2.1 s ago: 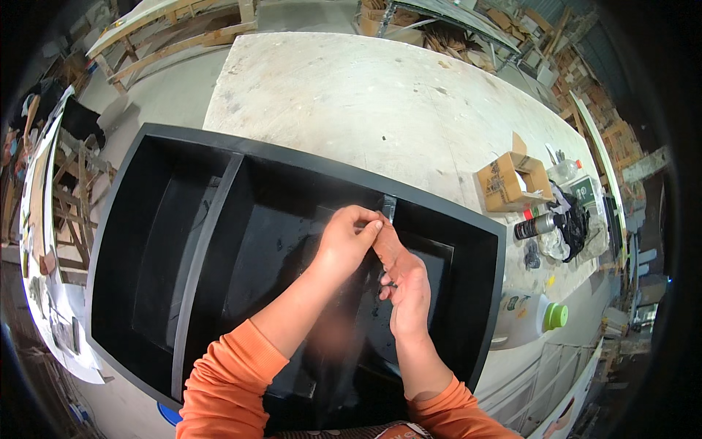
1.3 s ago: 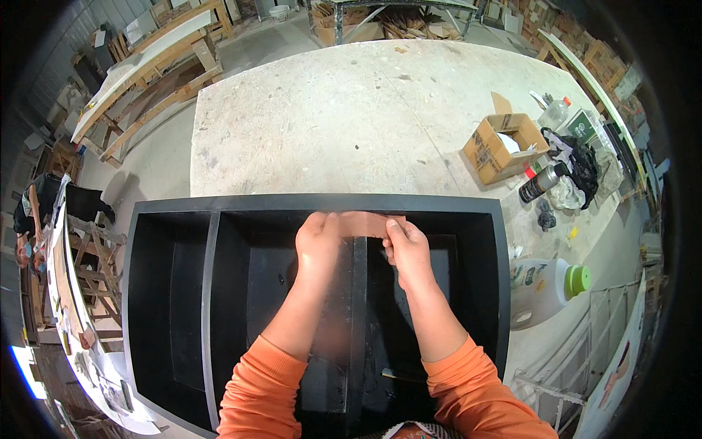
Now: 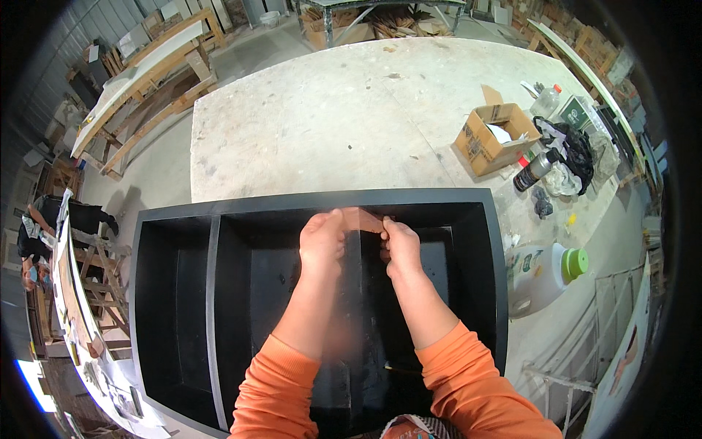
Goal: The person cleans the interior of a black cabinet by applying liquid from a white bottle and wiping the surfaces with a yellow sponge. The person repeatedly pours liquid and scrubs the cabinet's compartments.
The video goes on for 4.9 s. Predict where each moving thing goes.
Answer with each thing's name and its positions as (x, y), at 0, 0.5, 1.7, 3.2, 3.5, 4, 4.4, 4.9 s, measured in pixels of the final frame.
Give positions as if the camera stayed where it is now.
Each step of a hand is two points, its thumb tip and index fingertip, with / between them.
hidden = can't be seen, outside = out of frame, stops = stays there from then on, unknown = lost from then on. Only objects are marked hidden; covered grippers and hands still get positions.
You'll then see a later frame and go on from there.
reddish-brown sandpaper strip: (361, 219) (385, 238) (415, 231) (389, 244) (389, 257) (395, 254) stops
flat yellow stick tool: (401, 370) (401, 370) (401, 370) (401, 370) (401, 370) (402, 364) (412, 356) (415, 341)
left hand: (336, 211)/(335, 223) (345, 229)/(331, 211) (364, 260)/(347, 224) (346, 192)/(341, 212) (354, 202)/(339, 216) (370, 322)/(342, 308) (372, 400)/(347, 369) (377, 345)/(364, 312)
right hand: (385, 215)/(385, 226) (413, 230)/(412, 238) (432, 223)/(427, 231) (412, 229)/(423, 227) (411, 268)/(415, 254) (416, 361)/(417, 344) (420, 352)/(419, 335) (416, 332)/(419, 317)

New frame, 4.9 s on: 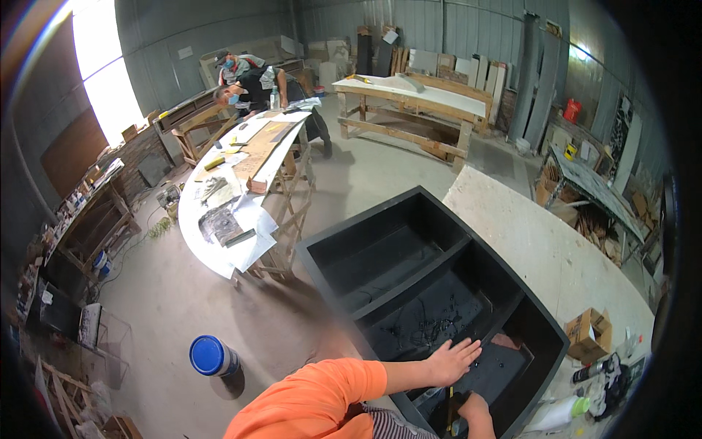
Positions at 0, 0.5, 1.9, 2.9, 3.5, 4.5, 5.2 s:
thin metal blade: hidden hidden (564, 433) hidden (539, 347) (507, 316) (511, 308)
left hand: (462, 371)/(479, 345) (437, 402)/(457, 374) (498, 308)/(506, 278) (456, 361)/(473, 328) (469, 369)/(480, 333) (503, 343)/(517, 315) (511, 333)/(522, 306)
right hand: (457, 404)/(465, 399) (460, 405)/(467, 398) outside outside (546, 366)/(538, 368) (526, 329)/(524, 317) (531, 319)/(527, 309)

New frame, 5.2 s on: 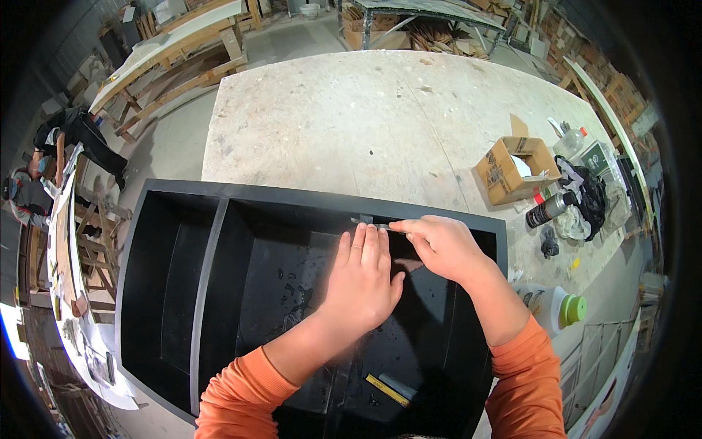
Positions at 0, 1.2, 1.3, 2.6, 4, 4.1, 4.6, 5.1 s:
thin metal blade: (375, 225) (381, 225) (381, 224) (425, 234) (409, 217) (408, 215) stops
left hand: (395, 279)/(383, 234) (399, 275)/(388, 232) (399, 275)/(389, 232) (380, 270)/(374, 228) (339, 276)/(314, 284) (331, 307)/(308, 314) (325, 422)/(305, 422) (327, 347)/(308, 335)
right hand: (415, 237)/(397, 226) (418, 228)/(401, 222) (418, 228)/(402, 221) (456, 257)/(445, 240) (450, 250)/(442, 233) (449, 247)/(439, 231) (446, 241)/(437, 225) (449, 242)/(434, 226)

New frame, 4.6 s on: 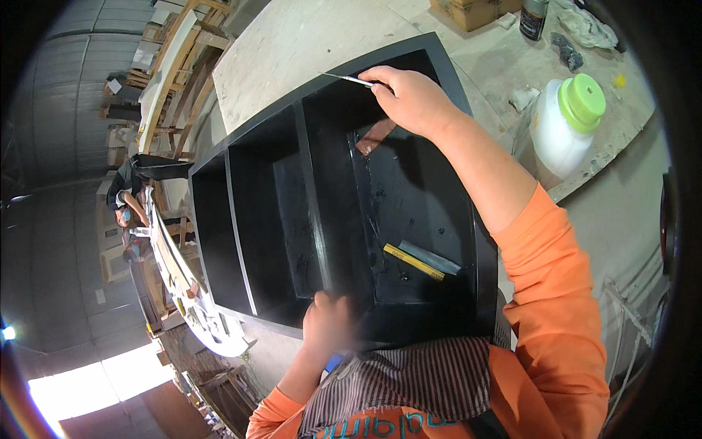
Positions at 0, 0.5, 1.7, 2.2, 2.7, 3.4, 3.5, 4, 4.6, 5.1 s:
reddish-brown sandpaper strip: (375, 135) (375, 135) (375, 135) (375, 135) (375, 135) (375, 135) (375, 135) (375, 135) (375, 135) (392, 118)
thin metal blade: (350, 79) (351, 79) (353, 74) (355, 76) (359, 73) (356, 77) (356, 78) (359, 72) (389, 128) (412, 228)
left hand: (350, 301)/(331, 303) (336, 226)/(324, 221) (347, 298)/(335, 291) (322, 161)/(313, 171) (319, 166)/(321, 169) (327, 235)/(335, 229) (318, 194)/(333, 194) (331, 164)/(315, 162) (359, 309)/(337, 297) (388, 141)/(397, 123)
right hand: (378, 85)/(368, 76) (379, 84)/(366, 78) (377, 81)/(370, 74) (379, 82)/(372, 73) (381, 80)/(373, 71) (384, 83)/(374, 75) (383, 83)/(374, 75) (385, 80)/(376, 72) (405, 130)/(403, 125) (481, 196)/(476, 185)

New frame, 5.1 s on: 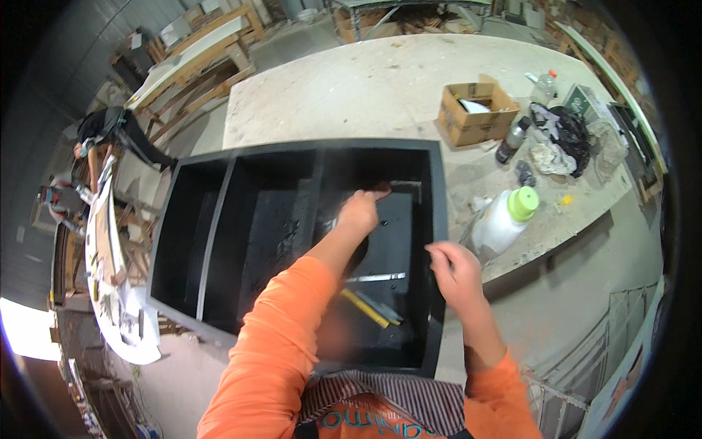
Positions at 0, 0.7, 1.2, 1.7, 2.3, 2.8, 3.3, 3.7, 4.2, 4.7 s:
reddish-brown sandpaper strip: (378, 192) (386, 197) (223, 221) hidden hidden hidden hidden hidden hidden hidden
white bottle with green cap: (500, 225) (496, 227) (516, 208) (231, 258) (172, 223) (206, 222) (269, 254) (276, 249) (273, 248) (270, 247)
left hand: (367, 209)/(378, 198) (372, 216)/(362, 200) (223, 233)/(220, 224) (235, 240)/(230, 222) (260, 213)/(254, 183) (257, 231)/(252, 204) (248, 270)/(241, 238) (249, 249)/(244, 220) (242, 210)/(251, 190) (240, 215)/(240, 186)
right hand: (439, 257)/(437, 250) (475, 256)/(480, 250) (536, 242)/(533, 228) (241, 262)/(258, 243) (192, 265)/(186, 238) (229, 250)/(224, 218) (289, 279)/(303, 267) (291, 283)/(306, 275) (288, 281)/(303, 275) (284, 281)/(299, 274)

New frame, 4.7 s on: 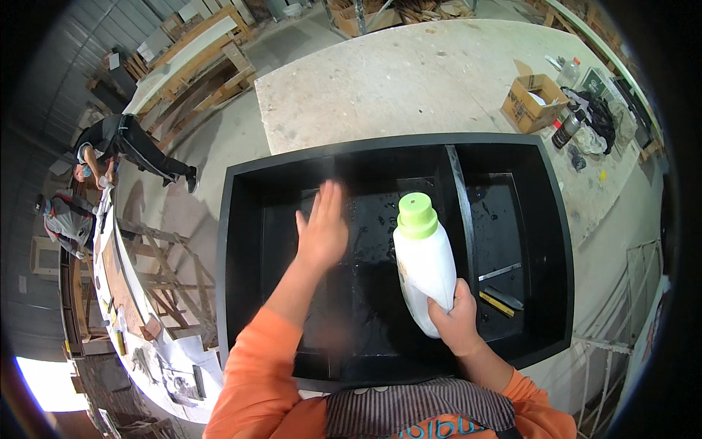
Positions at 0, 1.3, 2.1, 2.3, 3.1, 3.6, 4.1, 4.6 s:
left hand: (336, 231)/(332, 194) (340, 250)/(324, 242) (350, 308)/(327, 277) (350, 306)/(329, 266) (343, 206)/(326, 182) (340, 182)/(328, 165) (337, 178)/(330, 162) (341, 190)/(335, 171)

